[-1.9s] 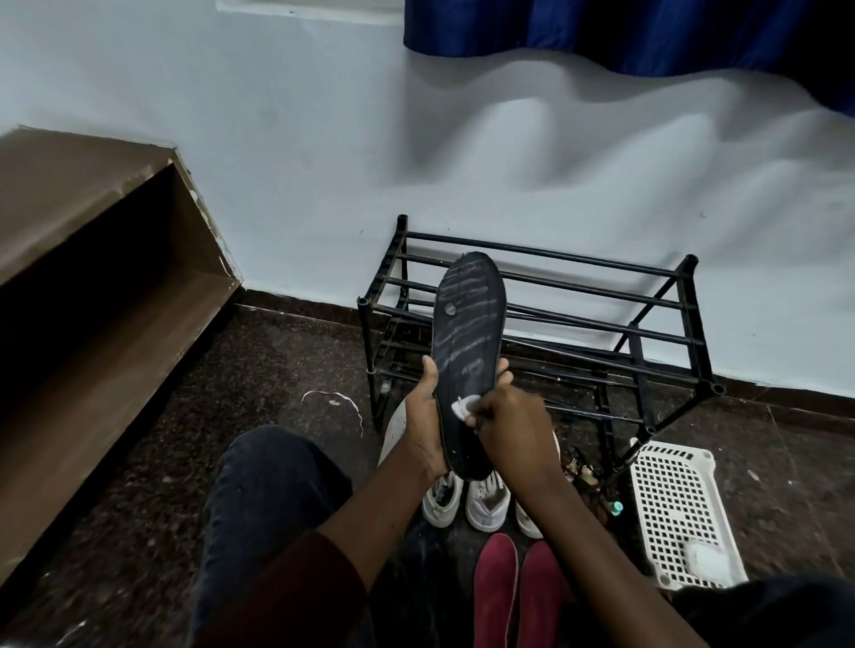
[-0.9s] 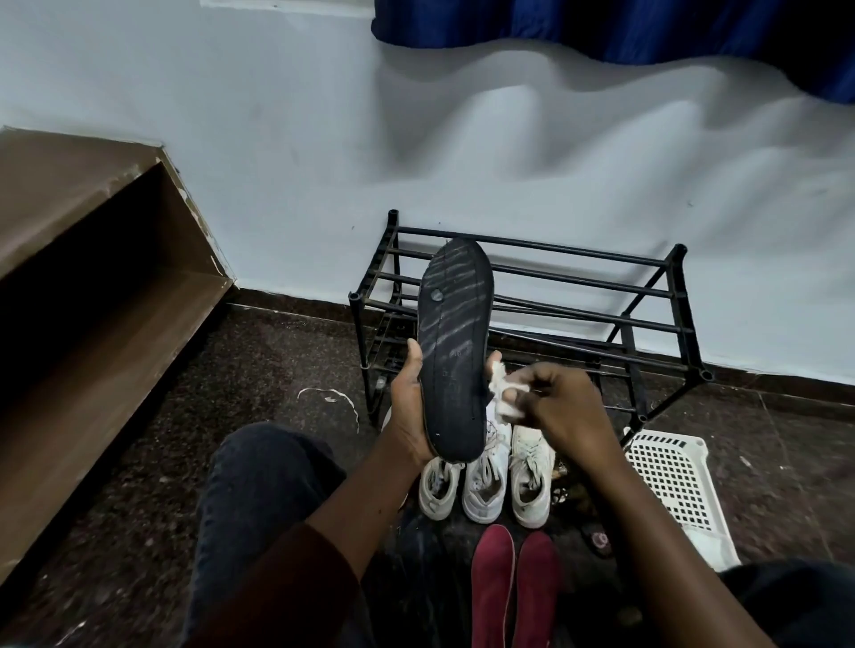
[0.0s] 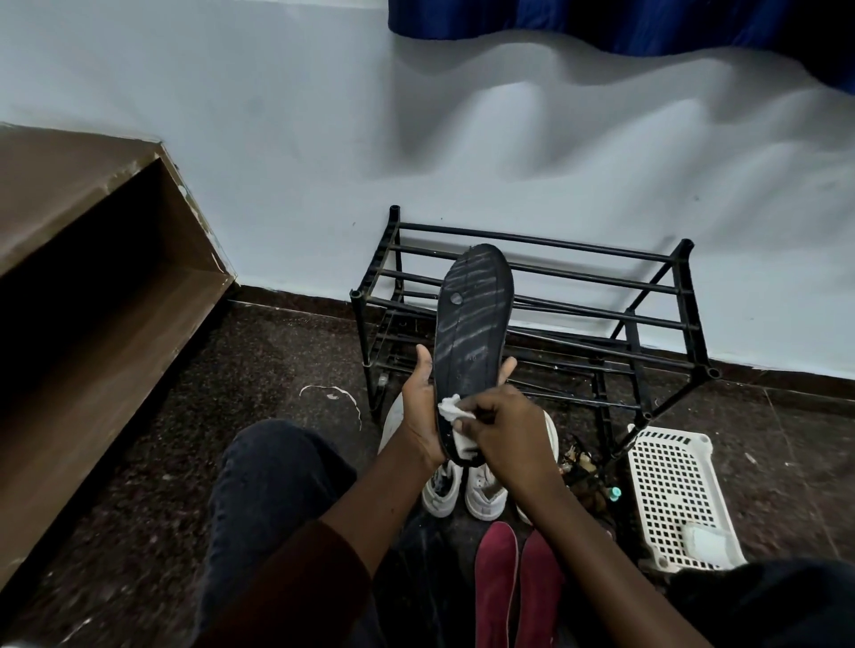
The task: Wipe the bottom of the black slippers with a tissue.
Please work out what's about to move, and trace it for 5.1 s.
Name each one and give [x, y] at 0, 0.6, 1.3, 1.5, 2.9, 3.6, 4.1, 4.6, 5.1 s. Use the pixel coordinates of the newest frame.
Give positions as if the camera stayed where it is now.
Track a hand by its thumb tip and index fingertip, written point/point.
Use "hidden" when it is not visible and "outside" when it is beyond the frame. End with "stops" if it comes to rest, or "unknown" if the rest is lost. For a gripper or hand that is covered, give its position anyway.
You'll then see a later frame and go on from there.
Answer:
black slipper: [472, 353] [478, 354] [468, 354] [465, 358] [487, 356] [504, 354] [501, 362] [494, 369] [495, 374]
white tissue: [456, 417] [459, 392] [442, 414] [444, 428] [451, 403] [468, 366] [478, 378] [467, 412] [509, 351]
left hand: [430, 344]/[493, 353] [443, 342]/[502, 351] [437, 346]/[493, 349] [434, 347]/[494, 354] [468, 362]/[505, 371] [477, 374]/[505, 379] [463, 358]/[514, 373] [456, 357]/[509, 380] [466, 364]/[518, 377]
right hand: [460, 418]/[456, 401] [481, 429]/[460, 421] [458, 423]/[445, 428] [452, 442]/[450, 450] [465, 400]/[456, 370] [483, 367]/[476, 337] [486, 376]/[486, 358] [478, 411]/[480, 391] [524, 354]/[527, 337]

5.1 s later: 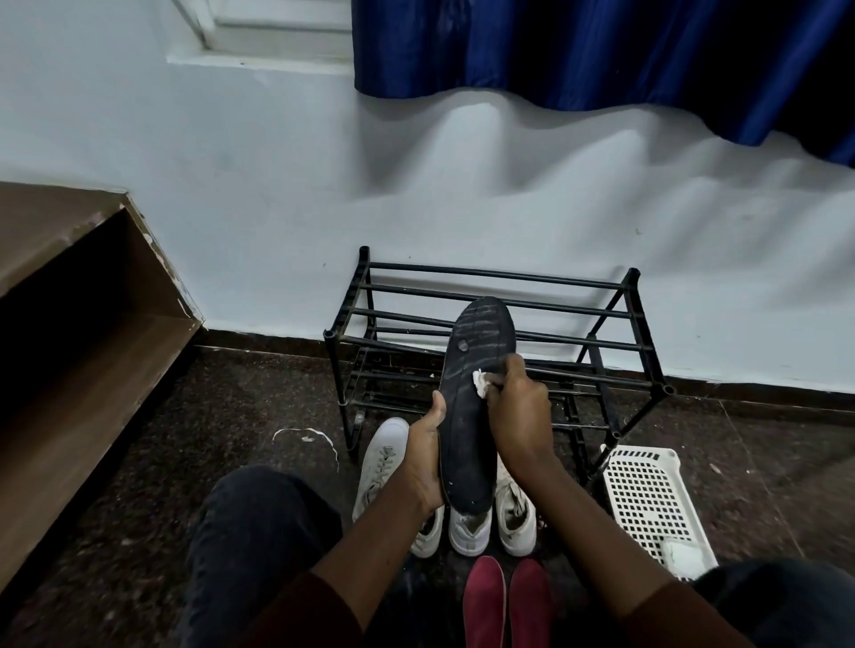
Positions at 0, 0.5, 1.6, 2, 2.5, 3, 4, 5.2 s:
black slipper: [469, 405] [459, 400] [465, 395] [456, 394] [468, 399] [454, 399] [481, 388] [494, 390]
white tissue: [481, 382] [446, 464] [454, 436] [435, 453] [447, 440] [452, 456] [492, 472] [522, 407]
left hand: [441, 397]/[491, 407] [425, 395]/[485, 417] [427, 393]/[491, 407] [424, 389]/[484, 403] [432, 392]/[502, 405] [417, 389]/[483, 397] [450, 395]/[507, 391] [461, 397]/[534, 404]
right hand: [495, 384]/[496, 367] [458, 467]/[459, 455] [472, 435]/[469, 411] [447, 452]/[440, 422] [458, 439]/[453, 411] [462, 453]/[456, 424] [504, 491]/[495, 456] [537, 412]/[529, 393]

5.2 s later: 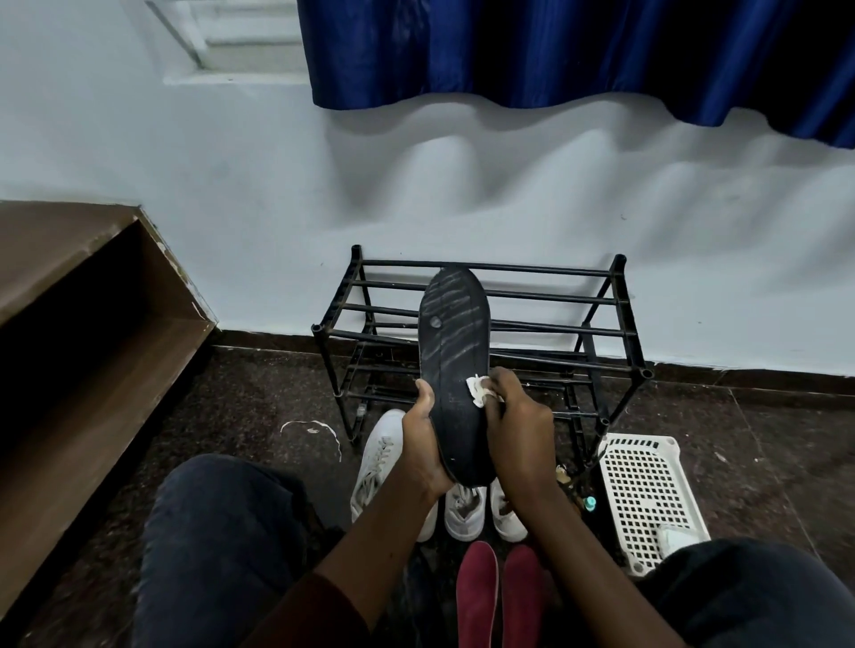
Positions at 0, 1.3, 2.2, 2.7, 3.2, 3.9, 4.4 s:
black slipper: [456, 374] [450, 356] [452, 370] [456, 369] [439, 381] stops
white tissue: [478, 389] [442, 389] [417, 429] [421, 395] [411, 450] [411, 469] [410, 450]
left hand: [425, 381]/[492, 386] [412, 362]/[480, 367] [431, 380]/[482, 379] [398, 378]/[485, 375] [388, 378]/[466, 376] [391, 378]/[456, 378] [397, 377]/[458, 374]
right hand: [493, 393]/[485, 375] [467, 403]/[446, 390] [444, 452]/[419, 443] [429, 413]/[425, 414] [431, 475]/[411, 467] [435, 493]/[412, 482] [436, 481]/[410, 472]

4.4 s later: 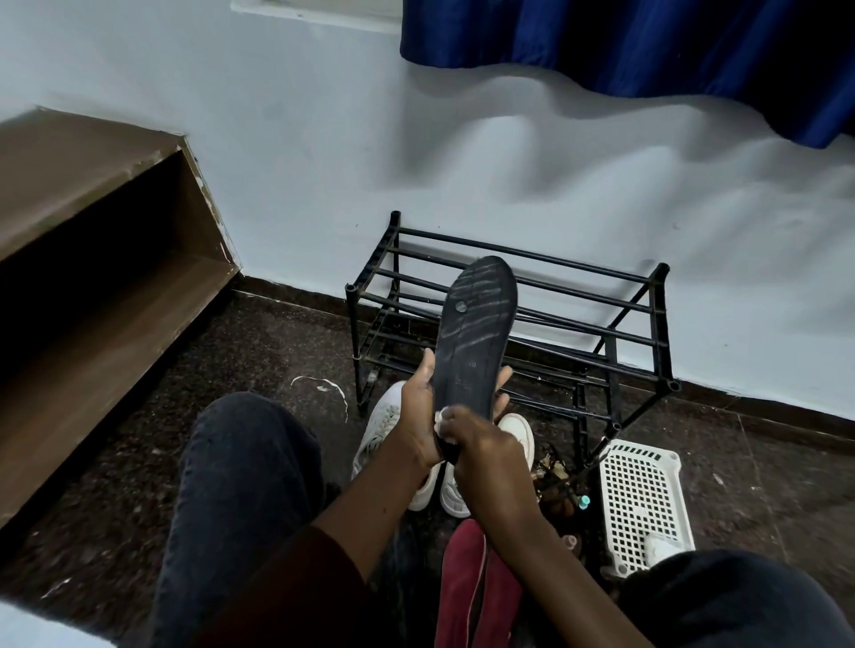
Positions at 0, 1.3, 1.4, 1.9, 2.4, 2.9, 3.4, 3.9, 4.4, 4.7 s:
black slipper: [469, 359] [462, 352] [467, 354] [458, 346] [458, 344] [457, 330] [450, 348] [455, 364] [475, 407] [471, 395]
white tissue: [441, 422] [440, 435] [446, 436] [452, 428] [464, 434] [547, 387] [568, 391] [481, 422] [459, 349] [434, 425]
left hand: [434, 349]/[495, 356] [428, 345]/[489, 355] [429, 347]/[490, 356] [423, 335]/[488, 346] [416, 340]/[482, 346] [411, 335]/[467, 327] [409, 332]/[477, 334] [418, 321]/[482, 325] [445, 344]/[498, 358] [439, 357]/[499, 375]
right hand: [462, 455]/[439, 443] [467, 464]/[437, 446] [474, 466]/[445, 446] [476, 461]/[449, 437] [493, 457]/[464, 440] [549, 393]/[562, 380] [573, 393]/[588, 399] [484, 417]/[479, 409] [480, 373]/[457, 353] [455, 441]/[429, 443]

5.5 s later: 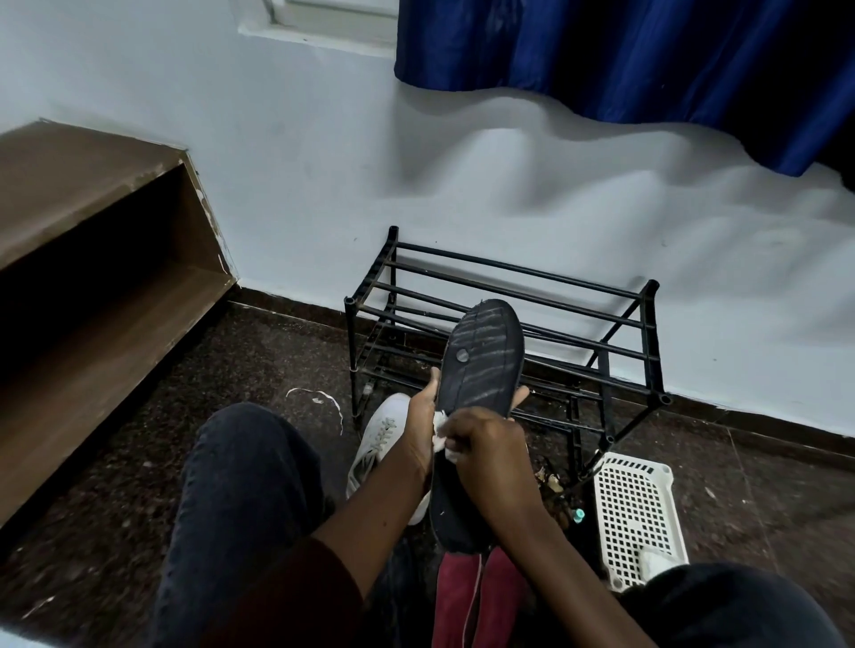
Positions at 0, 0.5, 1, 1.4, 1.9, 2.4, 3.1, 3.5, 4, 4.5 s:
black slipper: [473, 404] [474, 402] [462, 434] [473, 414] [460, 428] [467, 422] [462, 423] [469, 412] [472, 425] [469, 397]
white tissue: [442, 432] [436, 414] [457, 367] [439, 427] [456, 392] [485, 363] [467, 389] [456, 403] [497, 364] [466, 427]
left hand: [440, 367]/[495, 384] [443, 376]/[487, 385] [459, 375]/[494, 382] [426, 351]/[492, 377] [436, 358]/[494, 379] [438, 362]/[495, 377] [431, 360]/[493, 380] [426, 359]/[493, 376] [438, 366]/[499, 380] [420, 354]/[494, 370]
right hand: [458, 460]/[438, 443] [465, 452]/[435, 436] [477, 398]/[453, 380] [460, 470]/[434, 447] [475, 433]/[452, 413] [500, 388]/[481, 386] [483, 418]/[467, 412] [472, 436]/[451, 421] [508, 410]/[499, 387] [472, 474]/[468, 445]

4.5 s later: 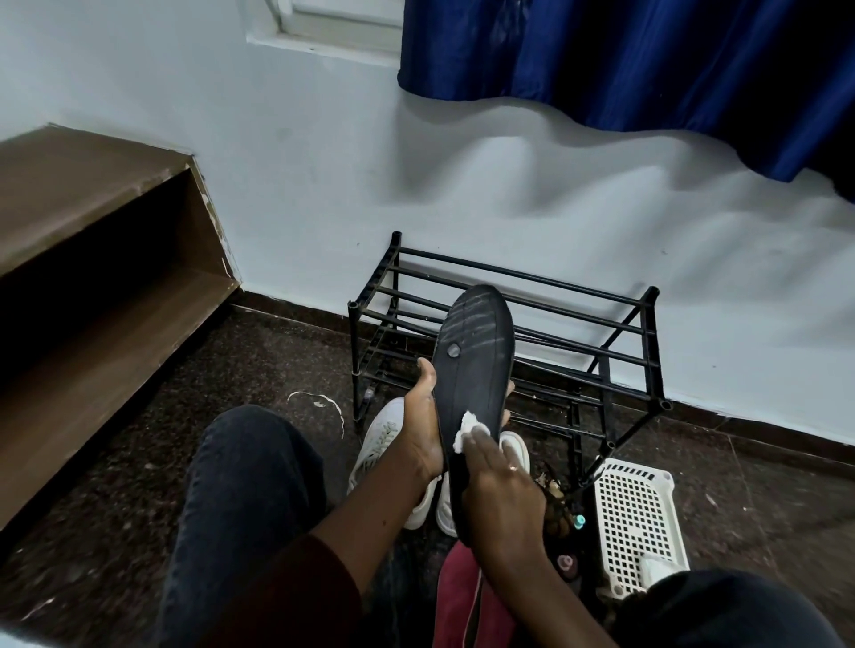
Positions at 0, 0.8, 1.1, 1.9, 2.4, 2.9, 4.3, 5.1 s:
black slipper: [472, 401] [475, 396] [478, 413] [479, 390] [469, 402] [461, 395] [449, 382] [458, 396]
white tissue: [469, 430] [476, 420] [495, 363] [454, 396] [479, 394] [465, 443] [448, 467] [466, 445]
left hand: [424, 358]/[496, 374] [427, 351]/[498, 363] [440, 354]/[507, 369] [434, 341]/[502, 357] [434, 340]/[502, 360] [413, 340]/[482, 350] [399, 329]/[469, 335] [411, 342]/[483, 354]
right hand: [475, 477]/[470, 448] [481, 455]/[472, 432] [504, 409]/[487, 382] [471, 431]/[447, 406] [496, 433]/[477, 403] [478, 478]/[462, 453] [477, 483]/[448, 473] [476, 475]/[459, 451]

